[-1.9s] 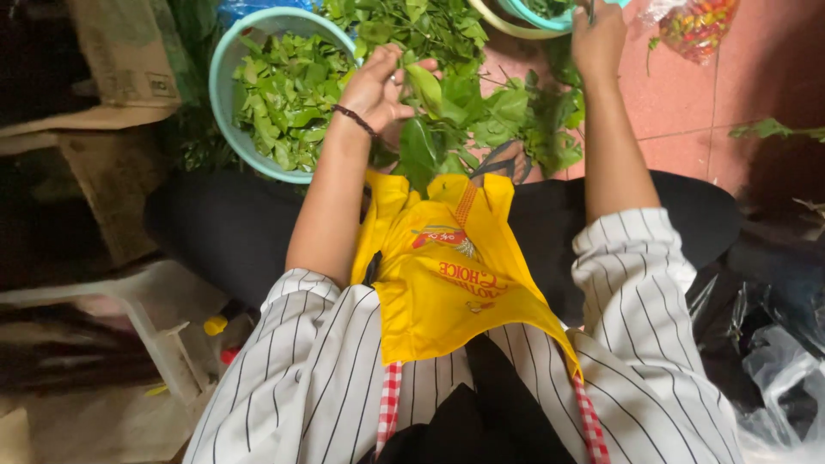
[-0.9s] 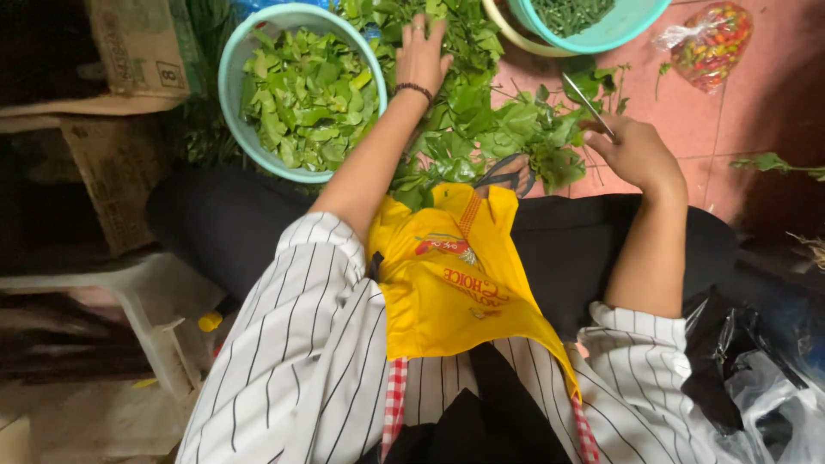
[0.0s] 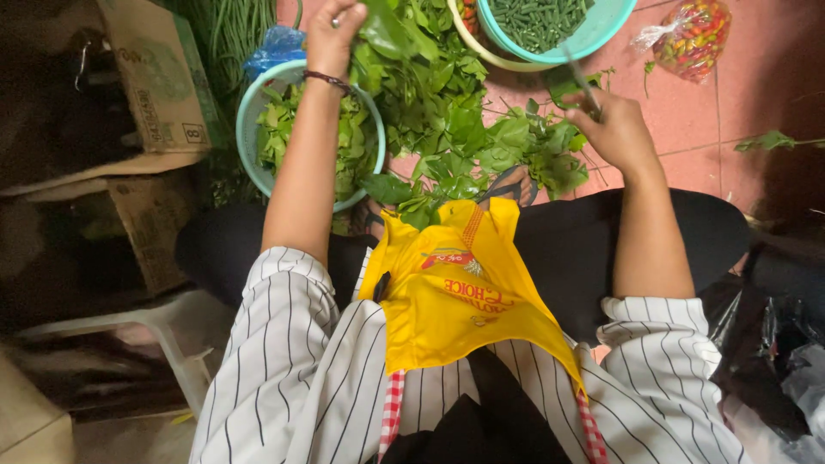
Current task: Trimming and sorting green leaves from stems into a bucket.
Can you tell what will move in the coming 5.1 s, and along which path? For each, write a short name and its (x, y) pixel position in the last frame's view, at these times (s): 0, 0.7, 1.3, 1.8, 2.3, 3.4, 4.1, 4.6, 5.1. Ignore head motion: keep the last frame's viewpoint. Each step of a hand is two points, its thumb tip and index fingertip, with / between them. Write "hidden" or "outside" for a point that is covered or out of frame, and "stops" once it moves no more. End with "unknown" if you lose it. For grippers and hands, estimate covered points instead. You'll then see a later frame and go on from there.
white-handled kitchen knife: (592, 101) (548, 99) (534, 134) (532, 145) (530, 116) (536, 102) (598, 119) (488, 118) (533, 121)
leafy green sprig: (383, 28) (491, 129) (479, 165) (479, 154) (500, 144) (499, 129) (556, 145) hidden hidden
left hand: (362, 9)/(360, 4) (462, 101)/(461, 101) (432, 195)/(429, 188) (436, 173)/(425, 179) (453, 151)/(450, 158) (457, 126)/(467, 128) (437, 142)/(437, 153) (450, 147)/(452, 156) (445, 133)/(447, 136)
right hand: (568, 115)/(571, 101) (531, 125)/(536, 96) (527, 149)/(528, 145) (524, 157)/(522, 149) (515, 129)/(520, 129) (515, 125)/(517, 118) (576, 139)/(597, 129) (467, 129)/(478, 131) (502, 129)/(521, 140)

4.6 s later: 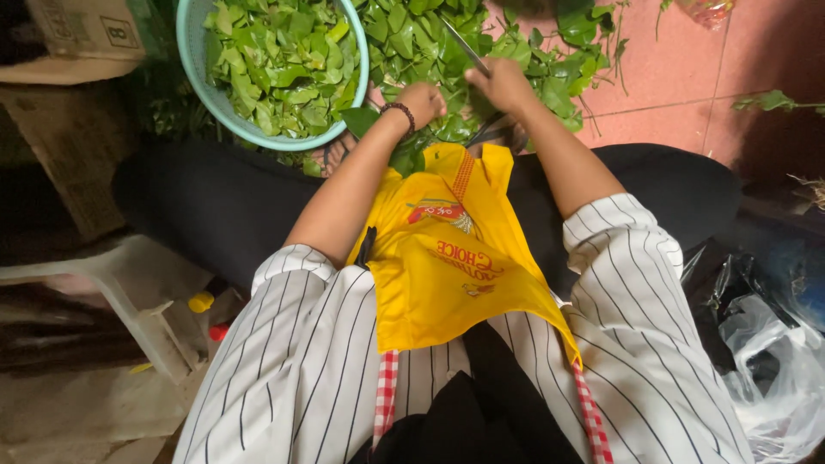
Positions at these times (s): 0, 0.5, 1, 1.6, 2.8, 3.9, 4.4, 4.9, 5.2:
white-handled kitchen knife: (486, 71) (534, 79) (446, 68) outside (541, 60) (548, 66) (561, 59) (527, 65) (532, 54)
leafy green sprig: hidden hidden hidden hidden (470, 66) (490, 112) (489, 100) (488, 97) (490, 92)
left hand: (440, 101)/(442, 111) (435, 83)/(436, 87) (455, 87)/(454, 95) (294, 69)/(286, 60) (448, 48)/(458, 50) (394, 44)/(405, 26) (461, 73)/(481, 87) (482, 92)/(488, 91) (479, 84)/(473, 84)
right hand: (463, 82)/(473, 86) (501, 86)/(518, 100) (446, 68)/(465, 75) outside (503, 69)/(497, 67) (526, 62)/(528, 65) (535, 46)/(536, 54) (492, 67)/(499, 80) (505, 50)/(516, 66)

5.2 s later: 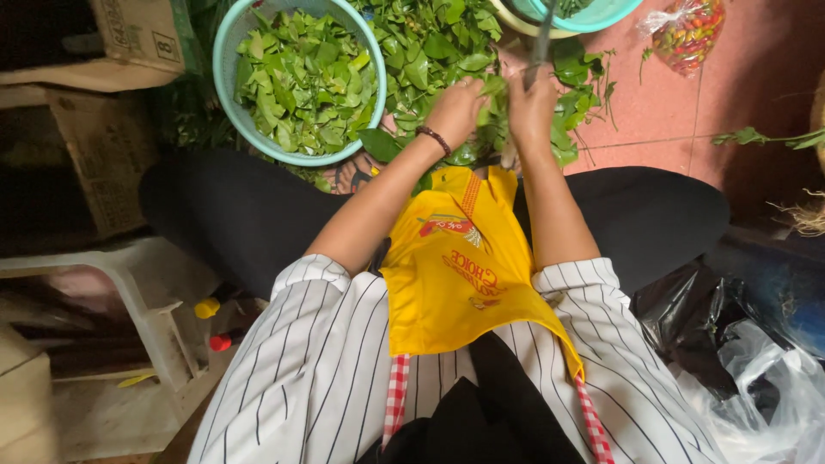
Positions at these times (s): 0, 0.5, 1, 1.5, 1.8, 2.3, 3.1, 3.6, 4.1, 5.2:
white-handled kitchen knife: (532, 72) (513, 85) (529, 61) (625, 100) (608, 87) (605, 93) (525, 85) (509, 105) (492, 79) (549, 82)
leafy green sprig: hidden hidden hidden hidden hidden outside (453, 55) (469, 115) (472, 116) hidden
left hand: (482, 98)/(477, 97) (475, 105)/(475, 100) (480, 132)/(478, 128) (366, 50)/(328, 2) (465, 24)/outside outside (430, 16)/(434, 17) (436, 131)/(418, 109) (459, 114)/(461, 122) (480, 60)/(488, 43)
right hand: (508, 67)/(517, 83) (490, 84)/(494, 101) (521, 60)/(528, 67) (589, 117)/(594, 103) (587, 99)/(592, 79) (584, 106)/(593, 85) (487, 92)/(509, 71) (484, 115)/(482, 115) (496, 85)/(489, 95) (540, 73)/(545, 75)

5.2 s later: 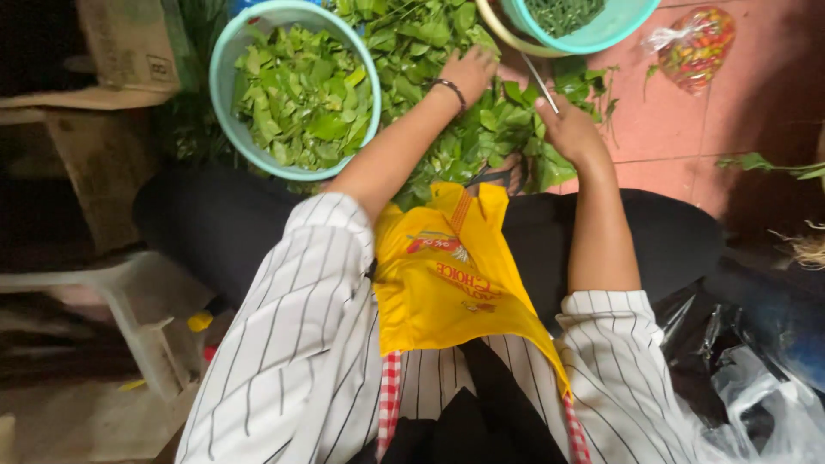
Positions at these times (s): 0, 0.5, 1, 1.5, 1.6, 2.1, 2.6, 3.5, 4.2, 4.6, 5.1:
white-handled kitchen knife: (552, 106) (550, 104) (531, 107) (572, 95) (559, 96) (566, 92) (555, 96) (542, 89) (528, 101) (505, 116) (472, 100)
leafy green sprig: hidden (421, 38) (479, 116) (499, 128) (499, 130) (503, 123) (509, 124) (500, 131) hidden hidden hidden
left hand: (484, 80)/(492, 64) (418, 9)/(416, 3) (484, 90)/(481, 89) (469, 115)/(492, 109) (476, 109)/(495, 109) (481, 108)/(472, 108) (489, 109)/(491, 102) (477, 101)/(484, 100) (349, 97)/(327, 80) (408, 89)/(410, 102) (442, 109)/(448, 114)
right hand: (542, 98)/(548, 98) (530, 102)/(537, 86) (502, 107)/(508, 95) (544, 83)/(543, 93) (533, 93)/(536, 105) (552, 81)/(555, 88) (536, 89)/(537, 98) (542, 87)/(566, 84) (521, 111)/(530, 113) (498, 122)/(496, 118) (479, 95)/(462, 104)

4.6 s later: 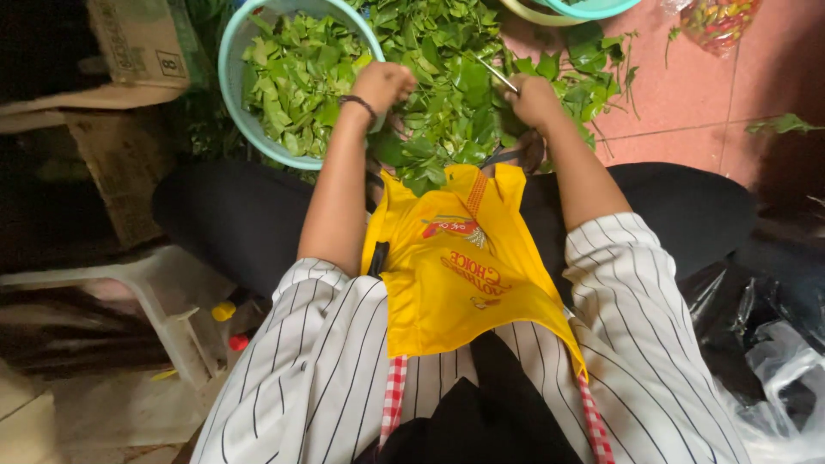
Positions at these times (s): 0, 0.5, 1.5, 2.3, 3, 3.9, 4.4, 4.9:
white-handled kitchen knife: (513, 89) (475, 74) (462, 86) outside (546, 76) (616, 78) (586, 68) (541, 75)
leafy green sprig: hidden hidden hidden outside (482, 103) hidden hidden hidden
leafy green sprig: hidden hidden hidden hidden hidden hidden (441, 4) (466, 77)
left hand: (407, 68)/(411, 82) (445, 87)/(451, 91) (452, 107)/(459, 112) (334, 45)/(323, 24) (464, 113)/(468, 104) (473, 45)/(478, 20) outside (453, 74)/(451, 62)
right hand: (506, 97)/(503, 92) (482, 69)/(464, 80) (461, 85)/(456, 73) outside (522, 84)/(516, 98) (593, 86)/(599, 69) (558, 89)/(568, 70) (512, 80)/(517, 79)

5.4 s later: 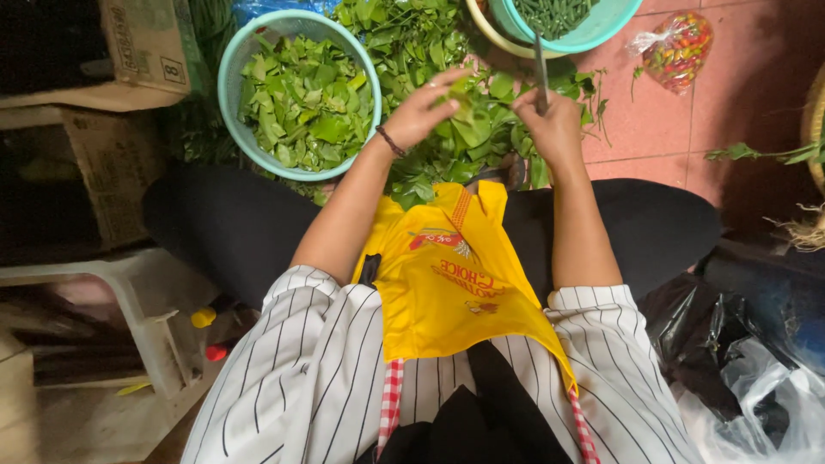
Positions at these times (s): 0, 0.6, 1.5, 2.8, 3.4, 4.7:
white-handled kitchen knife: (543, 101) (517, 105) (537, 38) (506, 72) (493, 86) (525, 68)
leafy green sprig: hidden hidden hidden (466, 45) (430, 43) (465, 94)
left hand: (458, 103)/(469, 93) (477, 120)/(479, 111) (431, 176)/(429, 170) (434, 87)/(448, 92) (421, 72)/(425, 60) (443, 101)/(455, 90)
right hand: (519, 105)/(519, 106) (490, 113)/(498, 98) (512, 34)/(505, 26) (503, 49)/(506, 59) (459, 81)/(464, 77) (493, 63)/(493, 68)

